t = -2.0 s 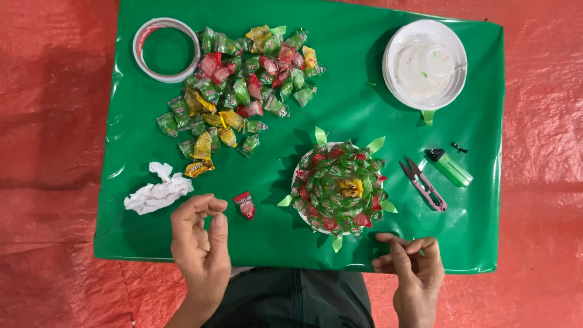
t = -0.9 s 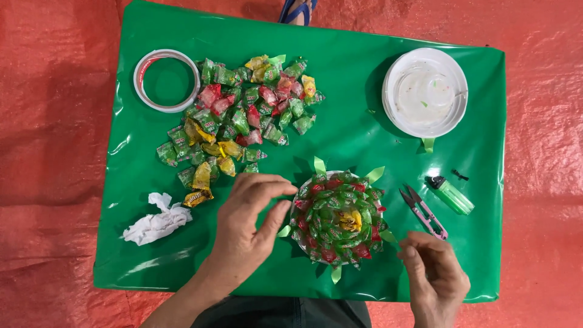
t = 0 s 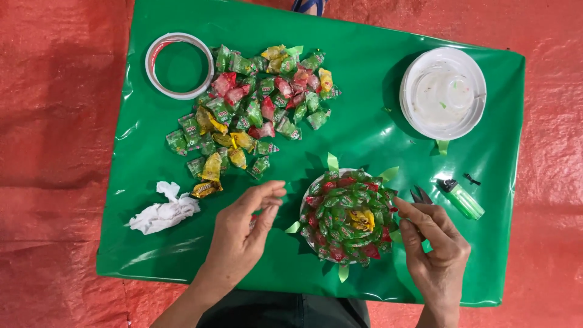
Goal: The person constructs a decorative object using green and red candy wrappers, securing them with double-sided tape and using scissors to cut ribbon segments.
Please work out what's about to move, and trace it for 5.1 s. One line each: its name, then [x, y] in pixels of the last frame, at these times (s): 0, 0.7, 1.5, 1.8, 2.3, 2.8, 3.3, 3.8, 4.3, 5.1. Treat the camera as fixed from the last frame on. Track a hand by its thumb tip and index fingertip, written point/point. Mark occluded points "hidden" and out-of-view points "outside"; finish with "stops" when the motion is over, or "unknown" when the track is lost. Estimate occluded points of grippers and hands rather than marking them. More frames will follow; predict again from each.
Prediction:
left hand: [276, 211]/[282, 185] [307, 199]/[316, 174] [349, 183]/[366, 185] [345, 186]/[365, 186] [338, 182]/[361, 177] [251, 220]/[265, 193] [283, 214]/[287, 192] [308, 193]/[304, 194] [293, 209]/[297, 185] [285, 213]/[291, 191]
right hand: [403, 220]/[400, 202] [401, 210]/[393, 192] [388, 212]/[374, 195] [386, 212]/[374, 195] [428, 227]/[419, 213] [412, 281]/[409, 273] [401, 277]/[399, 269] [399, 275]/[392, 265] [452, 262]/[448, 255] [475, 105]/[478, 107]

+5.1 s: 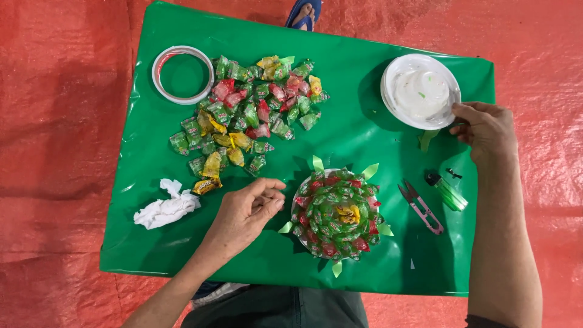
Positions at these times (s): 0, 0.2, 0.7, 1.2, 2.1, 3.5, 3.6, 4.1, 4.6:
white plastic plates with clear cup: [421, 91] [435, 86] [441, 89] stops
left hand: [280, 205]/[286, 186] [280, 205]/[285, 186] [277, 202]/[285, 186] [261, 201]/[271, 181] [259, 269]/[255, 229] [247, 252]/[238, 220] stops
right hand: [451, 106]/[454, 107] [463, 105]/[464, 109] [499, 117]/[494, 113] [414, 261]/[406, 256] [413, 257]/[406, 249] [385, 237]/[379, 219] [384, 233]/[374, 215] [375, 229]/[367, 213] [384, 224]/[376, 202]

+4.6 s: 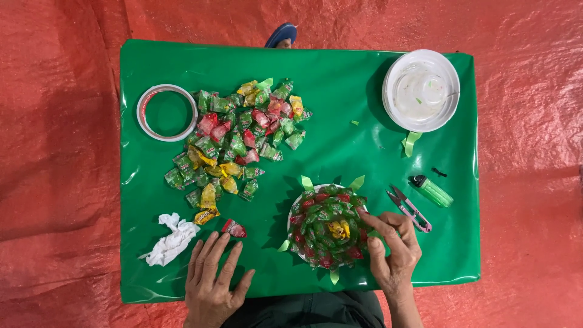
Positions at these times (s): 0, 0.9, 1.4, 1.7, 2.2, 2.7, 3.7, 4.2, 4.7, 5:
left hand: [252, 269]/[241, 244] [276, 258]/[282, 234] [337, 200]/[357, 199] [336, 202]/[349, 203] [316, 200]/[351, 192] [321, 215]/[316, 210] [322, 214]/[317, 211] [319, 214]/[316, 213] [303, 237]/[317, 229] [327, 245]/[339, 226]
right hand: [373, 238]/[365, 215] [366, 248]/[371, 218] [339, 256]/[364, 215] [335, 255]/[361, 213] [340, 255]/[362, 214] [346, 252]/[362, 218] [351, 250]/[362, 223] [356, 250]/[364, 224] stops

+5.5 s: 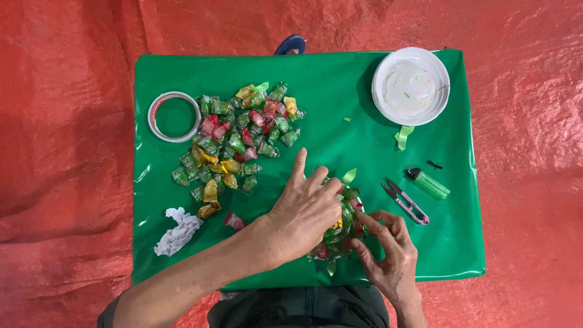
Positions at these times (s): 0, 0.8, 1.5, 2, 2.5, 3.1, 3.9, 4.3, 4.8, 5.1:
left hand: [327, 220]/[332, 213] [327, 216]/[332, 208] [327, 218]/[334, 198] [330, 214]/[333, 204] [312, 241]/[320, 190] [315, 229]/[322, 192] [318, 224]/[326, 203] stops
right hand: [352, 241]/[359, 216] [353, 243]/[361, 220] [358, 241]/[364, 218] [356, 242]/[362, 218] [311, 260]/[347, 198] [301, 257]/[326, 192] [309, 242]/[319, 200] [309, 237]/[318, 202] [309, 241]/[317, 203] [328, 243]/[316, 205]

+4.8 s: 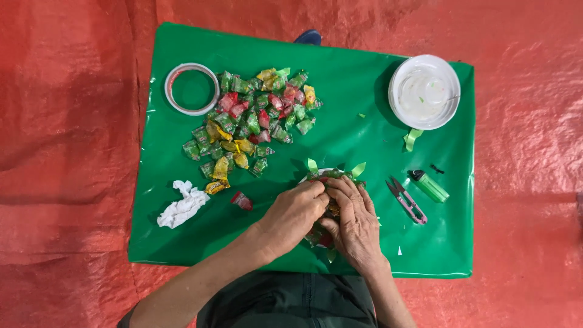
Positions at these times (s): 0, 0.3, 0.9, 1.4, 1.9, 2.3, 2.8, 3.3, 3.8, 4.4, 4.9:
left hand: [324, 213]/[332, 198] [323, 212]/[332, 194] [282, 213]/[288, 193] [299, 221]/[299, 207] [284, 216]/[287, 202] [311, 230]/[323, 184] [318, 219]/[327, 182] [321, 218]/[327, 183] [322, 212]/[326, 188] [316, 223]/[322, 191] [275, 207]/[284, 182]
right hand: [319, 225]/[328, 190] [341, 226]/[329, 191] [397, 242]/[399, 219] [377, 232]/[381, 229] [361, 228]/[367, 218] [322, 244]/[353, 186] [313, 233]/[329, 182] [312, 228]/[326, 183] [313, 224]/[326, 187] [367, 233]/[350, 181] [456, 264]/[428, 237]

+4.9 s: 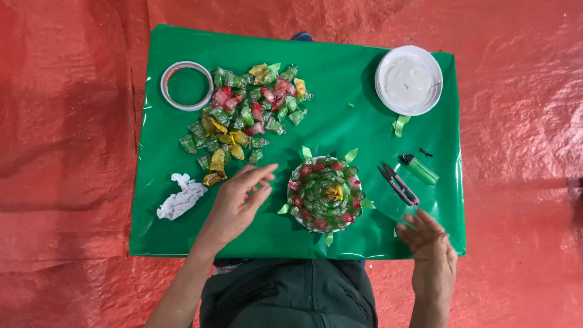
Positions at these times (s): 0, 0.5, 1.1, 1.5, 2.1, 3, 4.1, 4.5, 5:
candy flower decoration on a white plate: [325, 194] [325, 194] [327, 194] [328, 196] [333, 191] [339, 125] [380, 72] [382, 82] [390, 76]
white plastic plates with clear cup: [409, 80] [409, 80] [409, 80] [409, 80] [409, 80] [409, 80] [500, 145] [470, 160] [401, 163]
left hand: [270, 188]/[278, 164] [268, 205]/[271, 176] [279, 195]/[283, 176] [292, 197]/[296, 183] [296, 195]/[299, 178] [295, 139]/[296, 121] [345, 82]/[346, 72] [349, 90]/[352, 81] [361, 128]/[353, 122]
right hand: [446, 234]/[419, 213] [399, 234]/[376, 218] [393, 225]/[371, 210] [395, 223]/[373, 209] [405, 217]/[382, 202] [456, 117]/[452, 109] [516, 167]/[512, 176] [494, 179]/[489, 185] [433, 174]/[429, 181]

